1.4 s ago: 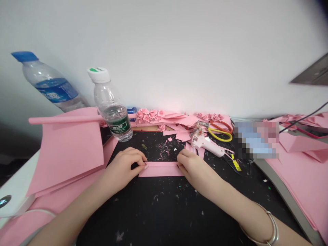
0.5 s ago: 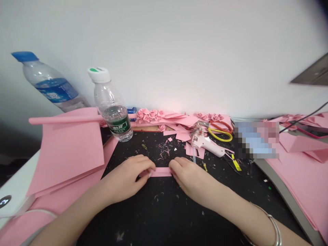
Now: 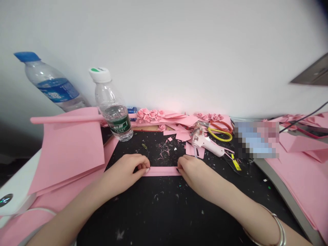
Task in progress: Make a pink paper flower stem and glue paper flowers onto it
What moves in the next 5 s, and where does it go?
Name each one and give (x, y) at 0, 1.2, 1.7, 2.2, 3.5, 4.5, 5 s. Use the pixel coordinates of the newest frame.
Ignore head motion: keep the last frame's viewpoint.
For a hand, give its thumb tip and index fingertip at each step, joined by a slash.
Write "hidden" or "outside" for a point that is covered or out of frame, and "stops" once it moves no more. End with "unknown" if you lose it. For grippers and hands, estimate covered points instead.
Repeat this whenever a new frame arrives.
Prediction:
left hand: (146, 169)/(149, 172) (139, 173)/(150, 178) (146, 182)/(160, 176) (144, 181)/(161, 174) (146, 181)/(161, 170) (136, 177)/(144, 172) (140, 168)/(142, 173)
right hand: (181, 167)/(181, 172) (186, 176)/(181, 180) (170, 180)/(161, 168) (180, 176)/(173, 162) (173, 180)/(169, 167) (183, 174)/(180, 171) (184, 169)/(179, 170)

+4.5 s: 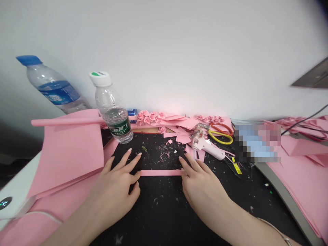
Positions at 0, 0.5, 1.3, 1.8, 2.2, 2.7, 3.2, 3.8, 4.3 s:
folded pink paper strip: (161, 173) (161, 171) (172, 166) (161, 155) (156, 152) (160, 157) stops
pale pink hot glue gun: (205, 145) (205, 145) (205, 145) (202, 142) (206, 136) (190, 146) stops
left hand: (136, 181)/(144, 175) (140, 171)/(142, 176) (162, 168)/(160, 182) (159, 160)/(158, 170) (153, 158)/(161, 156) (156, 163)/(164, 152) (158, 165)/(165, 154) stops
right hand: (183, 178)/(180, 174) (184, 172)/(179, 173) (189, 155)/(182, 153) (206, 150)/(203, 138) (211, 148)/(209, 148) (189, 156)/(193, 158) (188, 154)/(190, 158) (189, 153)/(189, 158) (189, 152)/(189, 158)

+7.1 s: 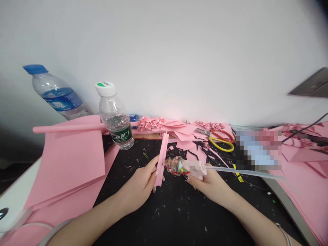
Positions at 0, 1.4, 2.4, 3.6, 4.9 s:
folded pink paper strip: (161, 161) (158, 154) (162, 159) (165, 163) (166, 166)
pale pink hot glue gun: (185, 167) (181, 176) (187, 165) (191, 159) (199, 151)
left hand: (159, 172)/(167, 156) (157, 166)/(163, 155) (159, 171)/(167, 158) (159, 175)/(170, 164) (160, 177)/(171, 166)
right hand: (189, 175)/(196, 183) (186, 185)/(193, 191) (188, 174)/(195, 181) (191, 169)/(197, 176) (197, 158)/(198, 168)

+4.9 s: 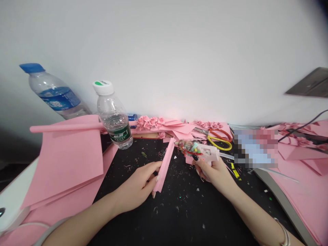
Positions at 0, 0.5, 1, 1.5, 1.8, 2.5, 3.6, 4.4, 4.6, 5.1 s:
folded pink paper strip: (165, 165) (164, 164) (163, 163) (163, 161) (162, 161) (160, 159) (158, 156) stops
pale pink hot glue gun: (197, 150) (195, 151) (193, 154) (191, 156) (190, 158) (186, 162) (182, 171) stops
left hand: (158, 176)/(169, 165) (157, 176)/(169, 165) (158, 174)/(168, 163) (157, 172)/(168, 162) (157, 173)/(167, 161) (156, 171)/(164, 158) (155, 168)/(163, 158) (156, 165)/(160, 154) stops
right hand: (195, 157)/(196, 167) (193, 159)/(195, 168) (191, 162)/(194, 170) (190, 165)/(194, 173) (190, 167)/(193, 174) (188, 172)/(191, 175) (187, 181)/(186, 182) (185, 183)/(184, 180) stops

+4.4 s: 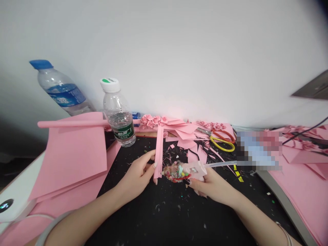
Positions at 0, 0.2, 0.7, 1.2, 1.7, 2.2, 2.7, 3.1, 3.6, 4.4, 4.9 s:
right hand: (187, 182)/(186, 179) (188, 185)/(183, 181) (187, 183)/(184, 180) (187, 185)/(187, 185) (189, 181)/(193, 185) (189, 181)/(190, 184) (187, 182)/(192, 187) (190, 178)/(198, 184) (191, 176)/(200, 184) (188, 181)/(195, 187) (189, 180)/(196, 186)

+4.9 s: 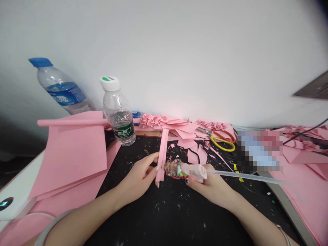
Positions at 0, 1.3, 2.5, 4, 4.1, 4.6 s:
folded pink paper strip: (162, 155) (165, 158) (166, 161) stops
pale pink hot glue gun: (185, 170) (190, 163) (193, 160) (194, 157) (197, 156) (199, 155)
left hand: (160, 166)/(168, 156) (161, 169)/(170, 158) (161, 171)/(172, 161) stops
right hand: (189, 180)/(196, 185) (191, 170)/(202, 179) (194, 168)/(201, 176) (194, 166)/(200, 172) (196, 164)/(200, 170) (197, 163)/(202, 171)

